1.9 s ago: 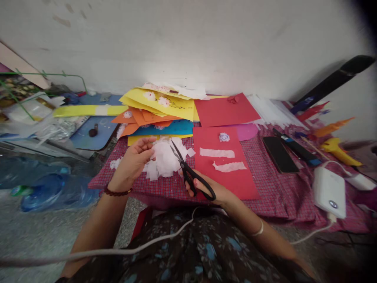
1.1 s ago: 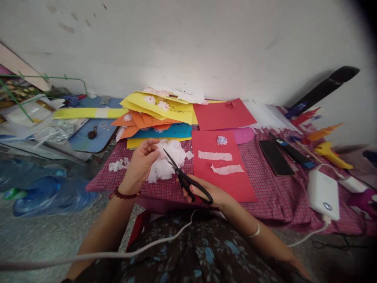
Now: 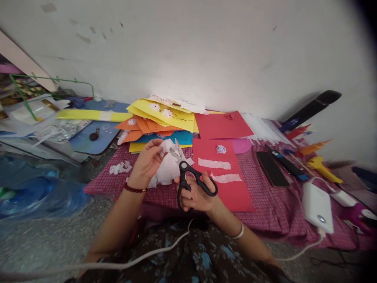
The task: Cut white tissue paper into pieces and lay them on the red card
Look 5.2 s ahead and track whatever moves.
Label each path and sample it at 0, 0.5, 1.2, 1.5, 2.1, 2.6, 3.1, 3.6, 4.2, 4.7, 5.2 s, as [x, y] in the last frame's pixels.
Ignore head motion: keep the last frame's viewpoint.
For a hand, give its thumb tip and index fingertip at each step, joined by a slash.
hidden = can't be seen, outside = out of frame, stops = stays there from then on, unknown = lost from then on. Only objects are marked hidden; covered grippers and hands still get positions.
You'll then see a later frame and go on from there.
black-handled scissors: [185, 168] [188, 165] [184, 161] [183, 160] [183, 161] [184, 162] [185, 163] [195, 163] [268, 172] [256, 182] [255, 185]
short white tissue piece: [167, 147] [162, 145] [167, 138] [168, 142] [167, 143] hidden hidden hidden hidden hidden hidden
wavy white tissue strip: [226, 178] [226, 178] [226, 178] [226, 178] [226, 178] [226, 178] [226, 178] [226, 178] [226, 178] [237, 177] [221, 163]
left hand: [165, 148]/[160, 142] [162, 144]/[157, 139] [166, 140]/[161, 135] [171, 144]/[166, 136] [169, 145]/[166, 138] [175, 153]/[175, 152] [159, 143]/[159, 144] [185, 154]/[186, 152] [211, 165]/[212, 166] [228, 182]/[230, 185] [221, 163]/[216, 163]
right hand: [204, 170]/[176, 181] [206, 168]/[180, 176] [189, 173]/[183, 171] [187, 172]/[182, 171] [189, 172]/[182, 173] [191, 173]/[181, 172] [196, 172]/[182, 174] [210, 158]/[189, 177] [275, 185]/[254, 177] [260, 198]/[244, 186] [257, 203]/[247, 185]

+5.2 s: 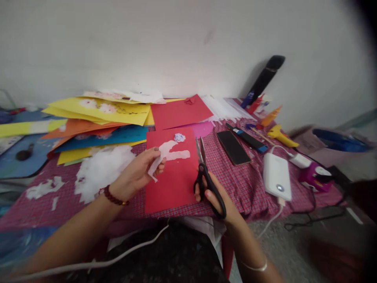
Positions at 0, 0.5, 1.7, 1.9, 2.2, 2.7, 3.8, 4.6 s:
black-handled scissors: [203, 171] [202, 169] [205, 170] [202, 173] [145, 208] [103, 201] [102, 183] [112, 175]
wavy white tissue strip: [163, 154] [142, 202] outside [15, 242] [14, 214] [55, 196] [68, 181] [58, 172]
left hand: [162, 154]/[158, 155] [144, 199]/[143, 199] outside [20, 233]/[22, 233] [15, 211]/[11, 211] [65, 183]/[62, 193] [72, 168]/[76, 170] [62, 170]/[57, 164]
right hand: [203, 191]/[198, 171] [204, 191]/[196, 174] [204, 186]/[199, 178] [204, 191]/[196, 175] [150, 248]/[146, 206] [99, 227]/[105, 203] [101, 199]/[114, 199] [111, 190]/[120, 190]

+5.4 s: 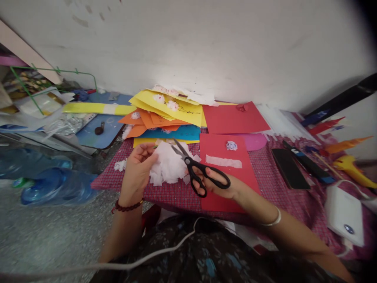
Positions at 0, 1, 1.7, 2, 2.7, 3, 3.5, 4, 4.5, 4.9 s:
black-handled scissors: [191, 164] [187, 173] [189, 168] [192, 169] [189, 165] [191, 165] [195, 166] [195, 159] [194, 174] [190, 172]
wavy white tissue strip: [158, 158] [160, 156] [159, 164] [160, 153] [160, 149] [167, 150] [167, 149] [170, 150] [166, 153] [164, 156]
left hand: [161, 155]/[154, 146] [167, 156]/[162, 147] [163, 161]/[159, 162] [160, 153]/[157, 154] [160, 151]/[155, 150] [165, 152]/[164, 149] [166, 153]/[161, 150] [168, 155]/[169, 149] [168, 155]/[163, 154] [170, 157]/[167, 158]
right hand: [207, 168]/[190, 176] [192, 188]/[185, 180] [198, 181]/[191, 178] [203, 182]/[195, 182] [206, 173]/[190, 180] [212, 168]/[190, 179] [211, 177]/[195, 180] [216, 161]/[193, 172] [206, 191]/[197, 187] [198, 188]/[189, 182]

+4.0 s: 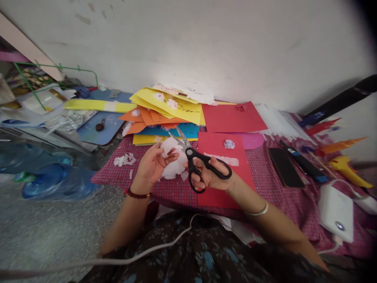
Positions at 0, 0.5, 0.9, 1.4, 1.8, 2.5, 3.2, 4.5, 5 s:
black-handled scissors: [191, 155] [191, 169] [187, 168] [186, 164] [187, 164] [186, 165] [189, 161] [190, 166] [189, 165]
wavy white tissue strip: [168, 146] [164, 149] [162, 152] [165, 153] [162, 152] [164, 149] stops
left hand: [166, 150]/[167, 145] [166, 151]/[161, 150] [168, 153]/[165, 153] [165, 147]/[164, 150] [164, 152]/[159, 152] [166, 149]/[160, 149] [166, 147]/[162, 144] [173, 154]/[164, 148] [172, 154]/[164, 148]
right hand: [212, 157]/[189, 167] [201, 185]/[194, 182] [194, 183]/[186, 177] [192, 176]/[192, 179] [195, 175]/[189, 177] [195, 176]/[190, 179] [207, 165]/[189, 175] [201, 178]/[196, 181] [197, 174]/[193, 179]

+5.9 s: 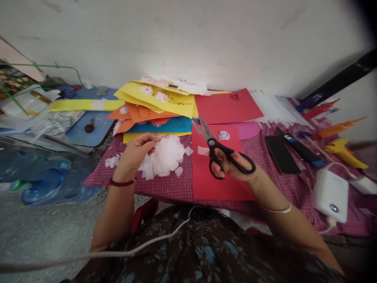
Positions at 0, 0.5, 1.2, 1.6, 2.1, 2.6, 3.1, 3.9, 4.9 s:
black-handled scissors: [213, 145] [256, 160] [258, 163] [260, 164] [259, 164] [258, 165] [259, 166] [241, 179] [182, 168]
straight white tissue strip: [206, 152] [206, 152] [206, 152] [206, 152] [206, 152] [206, 152] [215, 151] [190, 155] [158, 150]
left hand: [156, 143]/[158, 141] [176, 141]/[178, 136] [221, 153]/[219, 147] [219, 152]/[218, 152] [222, 149]/[222, 148] [225, 148]/[224, 150] [220, 151]/[220, 151] [200, 158]/[194, 156] [162, 154]/[157, 133]
right hand: [233, 152]/[210, 157] [272, 175]/[247, 170] [270, 180]/[245, 170] [269, 180]/[248, 172] [267, 180]/[247, 173] [266, 182]/[247, 175] [268, 184]/[249, 179] [259, 207]/[233, 178] [193, 184]/[185, 180]

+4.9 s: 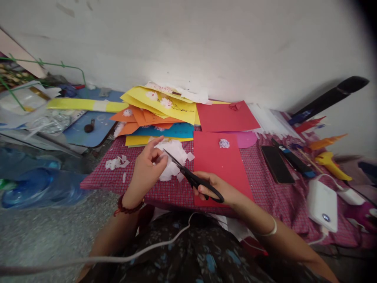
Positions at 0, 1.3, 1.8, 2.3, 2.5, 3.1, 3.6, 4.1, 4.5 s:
black-handled scissors: [187, 173] [183, 169] [189, 164] [190, 175] [187, 171] [186, 167] [188, 166] [185, 169] [185, 169]
straight white tissue strip: [161, 154] [153, 151] [156, 148] [161, 152] [162, 155] [162, 156] [157, 150] [157, 150] [162, 151]
left hand: [168, 158]/[164, 138] [154, 155]/[153, 152] [156, 150]/[157, 144] [164, 154]/[162, 155] [166, 157]/[166, 158] [164, 155]/[162, 149] [158, 153]/[153, 143] [160, 152]/[156, 143] [167, 156]/[164, 145]
right hand: [199, 189]/[189, 185] [201, 176]/[181, 183] [210, 169]/[190, 177] [198, 191]/[187, 181] [195, 186]/[186, 180] [193, 181]/[188, 179] [199, 176]/[188, 179] [194, 182]/[187, 181] [190, 181]/[185, 178]

